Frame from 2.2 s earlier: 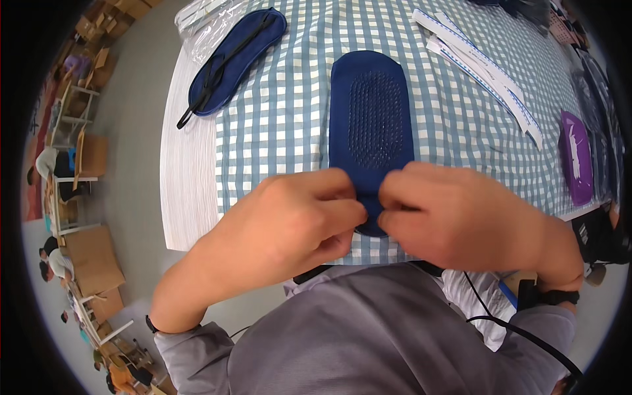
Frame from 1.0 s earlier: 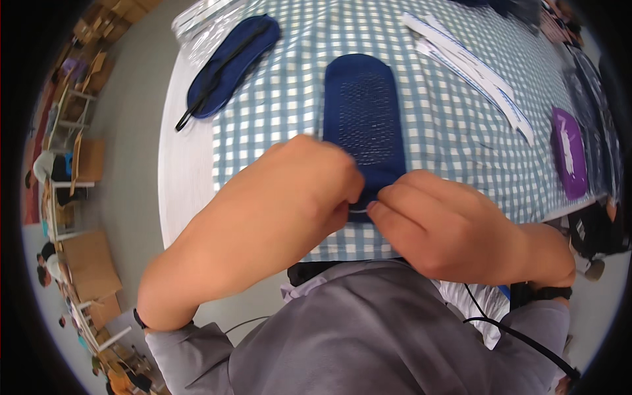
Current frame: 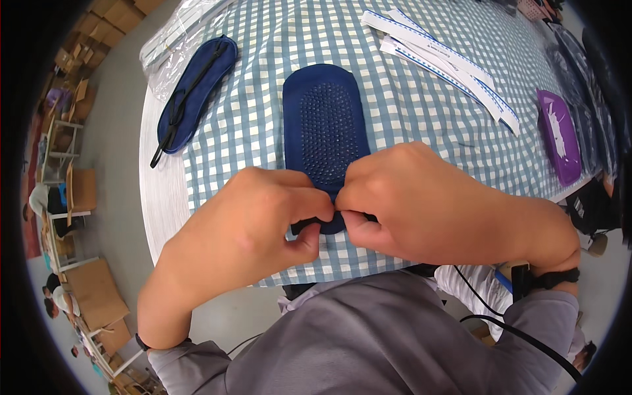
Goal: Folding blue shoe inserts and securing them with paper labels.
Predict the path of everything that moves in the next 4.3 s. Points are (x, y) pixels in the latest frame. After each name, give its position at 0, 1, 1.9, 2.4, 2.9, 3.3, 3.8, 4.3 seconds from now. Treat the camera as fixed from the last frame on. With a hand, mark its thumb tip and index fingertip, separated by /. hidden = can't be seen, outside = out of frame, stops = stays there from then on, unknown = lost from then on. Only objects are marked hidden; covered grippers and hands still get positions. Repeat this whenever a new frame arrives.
navy fabric sock with grip dots: (326, 145) (328, 140) (325, 133) (326, 133) (325, 129) (322, 124) (325, 124) (325, 116)
left hand: (299, 230)/(320, 217) (303, 235)/(320, 220) (304, 229)/(316, 212) (301, 213)/(321, 199) (299, 200)/(314, 183) (301, 203)/(319, 193) (302, 196)/(323, 175) (300, 173)/(307, 158)
right hand: (364, 219)/(369, 216) (363, 233)/(381, 232) (356, 210)/(369, 198) (361, 221)/(364, 212) (351, 197)/(364, 183) (353, 189)/(368, 181) (359, 192)/(360, 184) (343, 169)/(360, 157)

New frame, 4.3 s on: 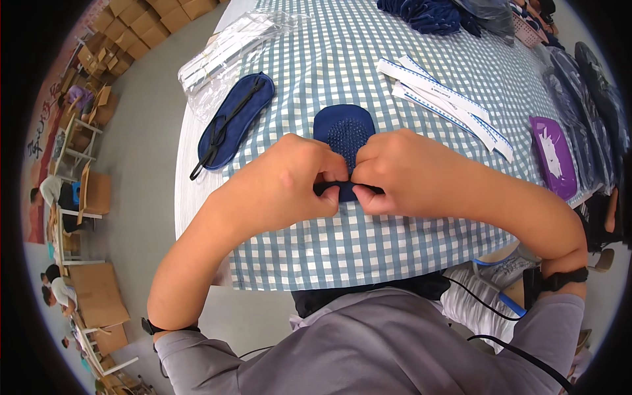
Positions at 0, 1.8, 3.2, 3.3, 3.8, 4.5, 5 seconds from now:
navy fabric sock with grip dots: (346, 151) (346, 142) (349, 132) (349, 131) (349, 140) (350, 135) (347, 132)
left hand: (324, 197)/(330, 185) (324, 187)/(340, 174) (327, 169)/(343, 151) (327, 169)/(342, 151) (325, 151)/(336, 137) (326, 152)/(337, 135) (325, 141)/(335, 127)
right hand: (359, 195)/(373, 185) (369, 172)/(366, 161) (367, 160)/(365, 150) (365, 162)/(361, 150) (361, 149)/(362, 139) (359, 137)/(358, 130) (358, 135)/(355, 124)

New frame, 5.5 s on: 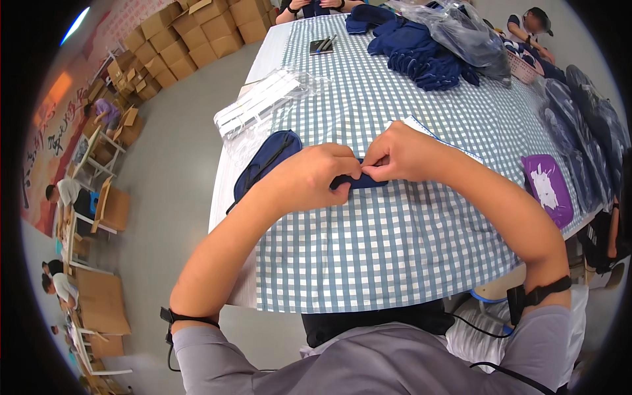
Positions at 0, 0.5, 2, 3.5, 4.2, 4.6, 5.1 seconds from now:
navy fabric sock with grip dots: (359, 181) (361, 179) (360, 164) (357, 150) (391, 210) (397, 222) (384, 242)
left hand: (341, 189)/(349, 179) (341, 188)/(352, 173) (343, 180)/(351, 165) (336, 164)/(347, 144) (347, 227)/(383, 218) (375, 232)/(381, 226) (369, 257)/(372, 235)
right hand: (369, 172)/(367, 172) (365, 173)/(366, 172) (367, 163)/(366, 158) (368, 162)/(360, 143) (407, 217)/(387, 199) (404, 220)/(386, 215) (397, 253)/(389, 234)

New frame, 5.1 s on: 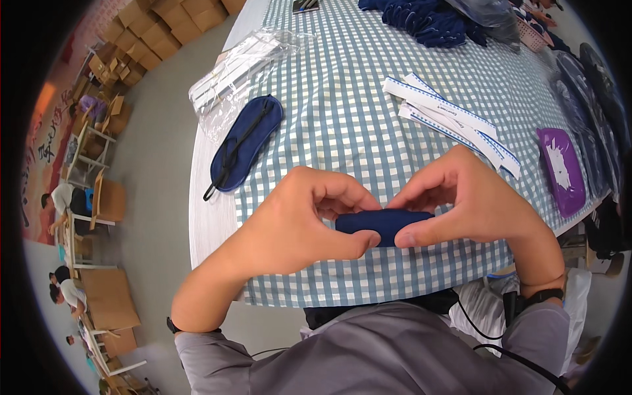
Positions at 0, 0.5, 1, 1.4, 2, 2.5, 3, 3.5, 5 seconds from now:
navy fabric sock with grip dots: (385, 226) (388, 231) (387, 210) (386, 201) (438, 121) (363, 160) (361, 162) (362, 161) hidden
navy eye mask with black straps: (246, 141) (246, 141) (246, 141) (249, 142) (366, 193) (373, 218) (373, 219) (374, 219) hidden
left hand: (367, 244)/(371, 216) (375, 241)/(375, 224) (344, 201)/(341, 180) (232, 140)/(227, 126) (327, 184)/(330, 155) (359, 260)/(354, 235) (370, 275)/(374, 264) (371, 279)/(371, 269) (401, 224)/(386, 223)
right hand: (400, 242)/(391, 215) (397, 237)/(395, 227) (403, 216)/(394, 197) (400, 212)/(389, 186) (458, 138)/(437, 113) (371, 166)/(365, 152) stops

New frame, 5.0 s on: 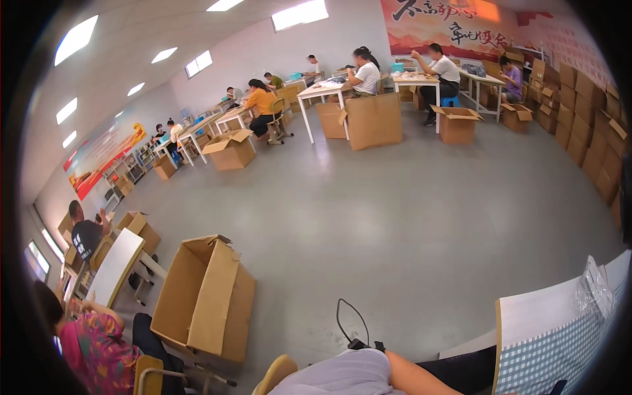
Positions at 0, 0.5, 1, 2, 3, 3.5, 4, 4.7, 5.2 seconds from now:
left hand: outside outside outside (548, 384)/(551, 384) outside outside outside outside outside

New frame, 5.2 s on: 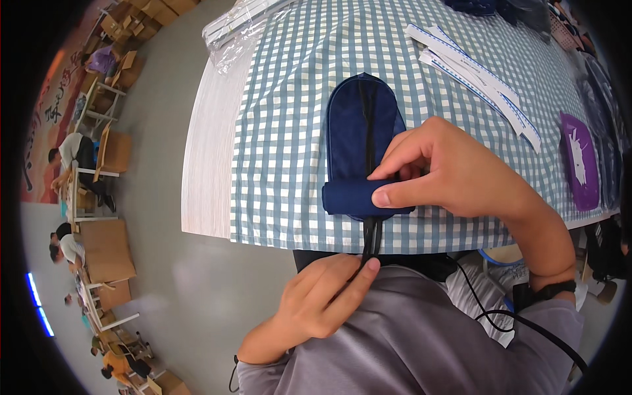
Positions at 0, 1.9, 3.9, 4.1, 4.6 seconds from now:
navy fabric sock with grip dots: (367, 197) (370, 200) (374, 192) (379, 195) (380, 204)
left hand: (354, 281)/(370, 260) (338, 200)/(347, 186) (361, 200)/(361, 192) (362, 224)/(366, 206) (363, 224)/(359, 213)
right hand: (380, 198)/(379, 184) (385, 200)/(387, 192) (386, 205)/(382, 188) (385, 204)/(385, 190) (393, 205)/(401, 205)

